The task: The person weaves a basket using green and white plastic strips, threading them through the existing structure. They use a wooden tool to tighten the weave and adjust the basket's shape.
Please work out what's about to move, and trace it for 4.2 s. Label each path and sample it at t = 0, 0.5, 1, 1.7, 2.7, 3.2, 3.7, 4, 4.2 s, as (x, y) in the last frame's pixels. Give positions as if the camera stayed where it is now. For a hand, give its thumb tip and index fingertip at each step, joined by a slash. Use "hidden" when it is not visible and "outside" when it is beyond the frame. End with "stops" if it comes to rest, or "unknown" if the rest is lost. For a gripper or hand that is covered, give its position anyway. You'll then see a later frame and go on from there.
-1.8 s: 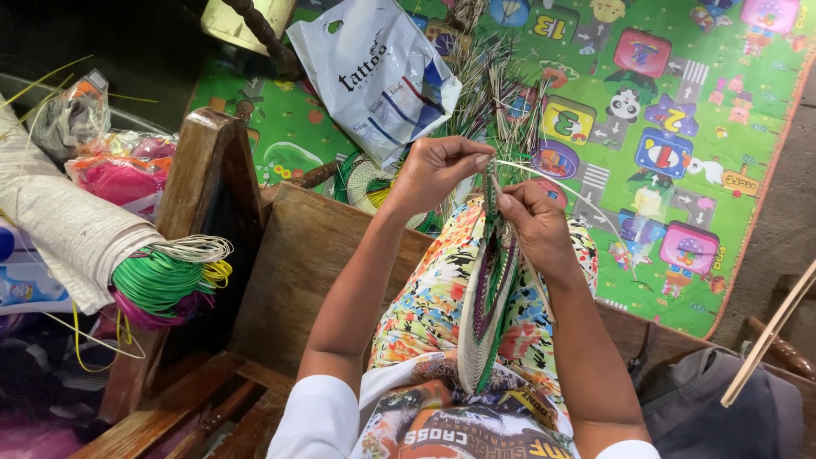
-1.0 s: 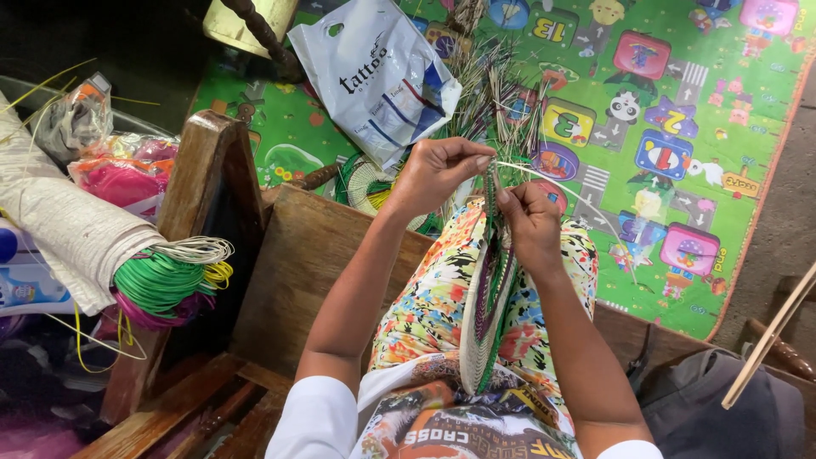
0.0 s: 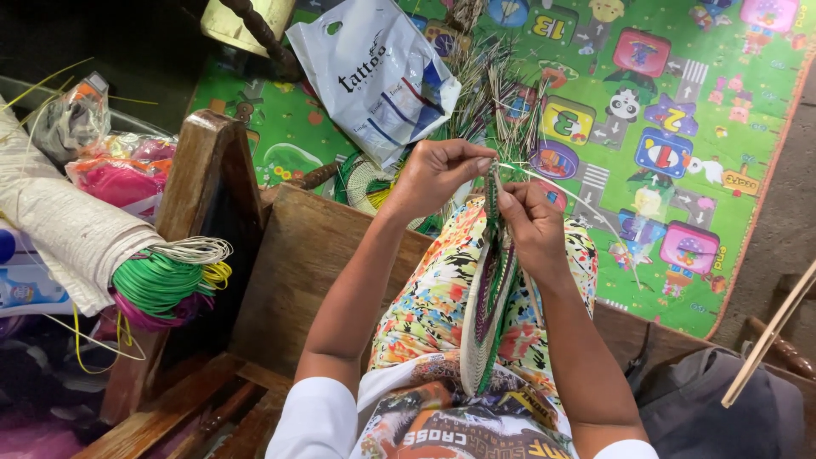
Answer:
round woven basket piece, green, white and purple: (487, 288) (487, 287) (488, 286) (485, 288) (508, 283) (509, 277) (498, 281) stops
long white plastic strip: (580, 200) (582, 197) (592, 186) (609, 203) (617, 251) (621, 245) (606, 183) (598, 178) (596, 176)
left hand: (487, 162)/(495, 153) (491, 176)/(496, 156) (490, 172)/(499, 153) (499, 155)/(499, 159) (550, 159)/(566, 150) (532, 162)/(539, 161) (519, 149)/(527, 157) stops
right hand: (502, 199)/(503, 219) (502, 187)/(503, 204) (510, 181)/(503, 197) (503, 183)/(505, 206) (558, 168)/(559, 168) (559, 154)/(552, 162) (520, 196)/(535, 194) (519, 190)/(527, 196) (521, 187)/(527, 199)

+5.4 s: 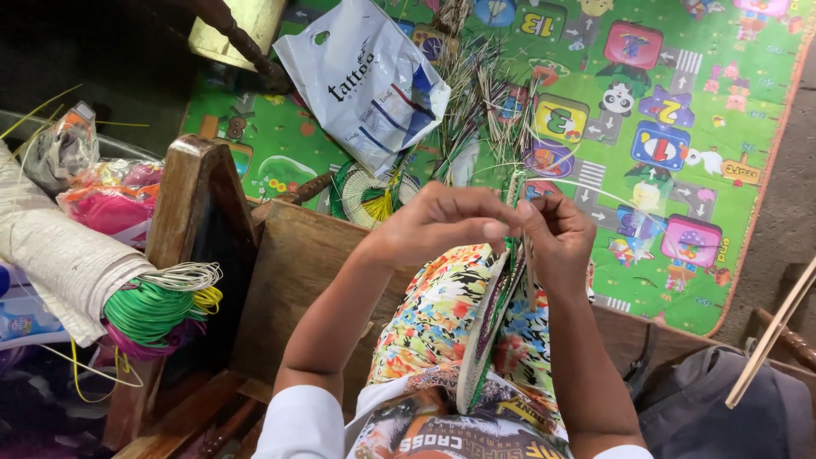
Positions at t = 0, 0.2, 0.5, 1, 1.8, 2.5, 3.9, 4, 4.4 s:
round woven basket piece, green, white and purple: (493, 302) (492, 304) (490, 303) (492, 301) (495, 303) (507, 300) (511, 305) (509, 305) (501, 303)
long white plastic strip: (597, 191) (595, 194) (592, 189) (598, 194) (601, 193) (614, 200) (617, 209) (616, 209) (608, 202)
left hand: (503, 224)/(519, 232) (497, 256)/(508, 222) (507, 224)/(507, 219) (511, 165)/(513, 169) (511, 164)/(508, 166) (528, 178)/(531, 178) (554, 191)/(557, 177) (550, 195)/(555, 178) (533, 178)/(533, 170)
right hand: (521, 203)/(526, 215) (523, 204)/(526, 223) (520, 200)/(523, 223) (521, 203)/(523, 229) (520, 203)/(520, 231) (569, 215)/(558, 222) (536, 257)/(533, 270) (534, 258)/(530, 273) (579, 237)/(536, 230)

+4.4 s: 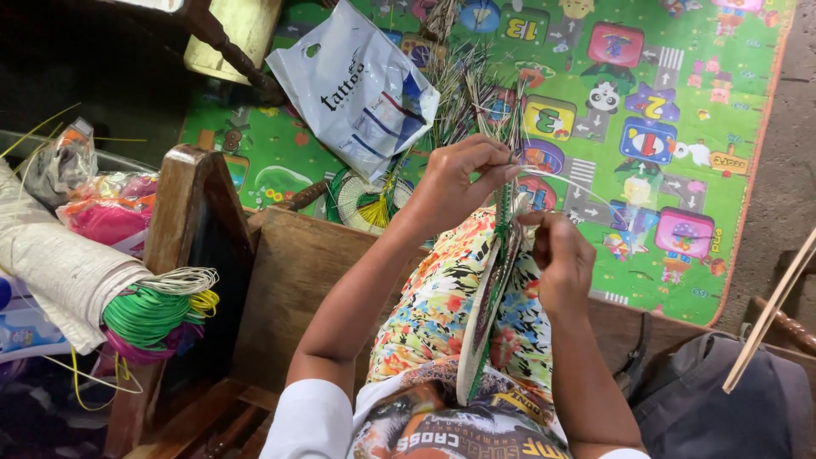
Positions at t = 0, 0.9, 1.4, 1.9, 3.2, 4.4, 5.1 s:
round woven basket piece, green, white and purple: (490, 293) (479, 292) (476, 291) (471, 291) stops
thin wooden weaving tool: hidden (522, 261) hidden hidden hidden (505, 247) (504, 249)
long white plastic strip: (587, 190) (575, 189) (571, 195) (566, 192) (552, 185) stops
left hand: (514, 170)/(514, 162) (492, 155)/(490, 162) (487, 159)/(486, 159) (481, 158)/(482, 159) (478, 212)/(474, 217) (465, 166)/(461, 168) (459, 164)/(454, 173)
right hand: (562, 226)/(522, 222) (500, 204)/(511, 230) (491, 197)/(500, 214) (490, 197)/(495, 214) (482, 183)/(482, 195) (481, 199)/(481, 210) (489, 202)/(496, 224)

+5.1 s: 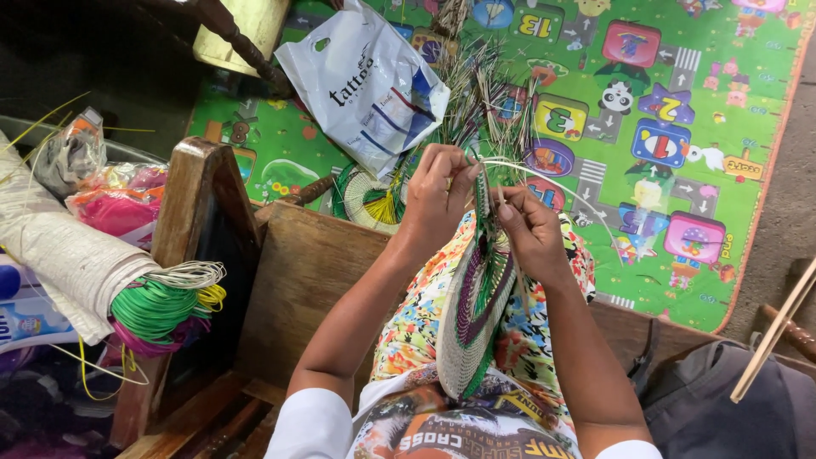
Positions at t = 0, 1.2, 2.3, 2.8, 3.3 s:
round woven basket piece, green, white and purple: (474, 293) (473, 294) (483, 297) (487, 297) (505, 290)
thin wooden weaving tool: (515, 252) (513, 253) (534, 237) (539, 250) (647, 188)
long white plastic strip: (570, 191) (570, 193) (585, 195) (591, 200) hidden
left hand: (472, 166)/(467, 175) (478, 175)/(470, 174) (514, 182)/(498, 142) (519, 180)/(513, 161) (530, 196)/(535, 177)
right hand: (501, 205)/(507, 227) (503, 206)/(503, 227) (498, 224)/(503, 232) (516, 236)/(516, 234) (618, 172)/(628, 180)

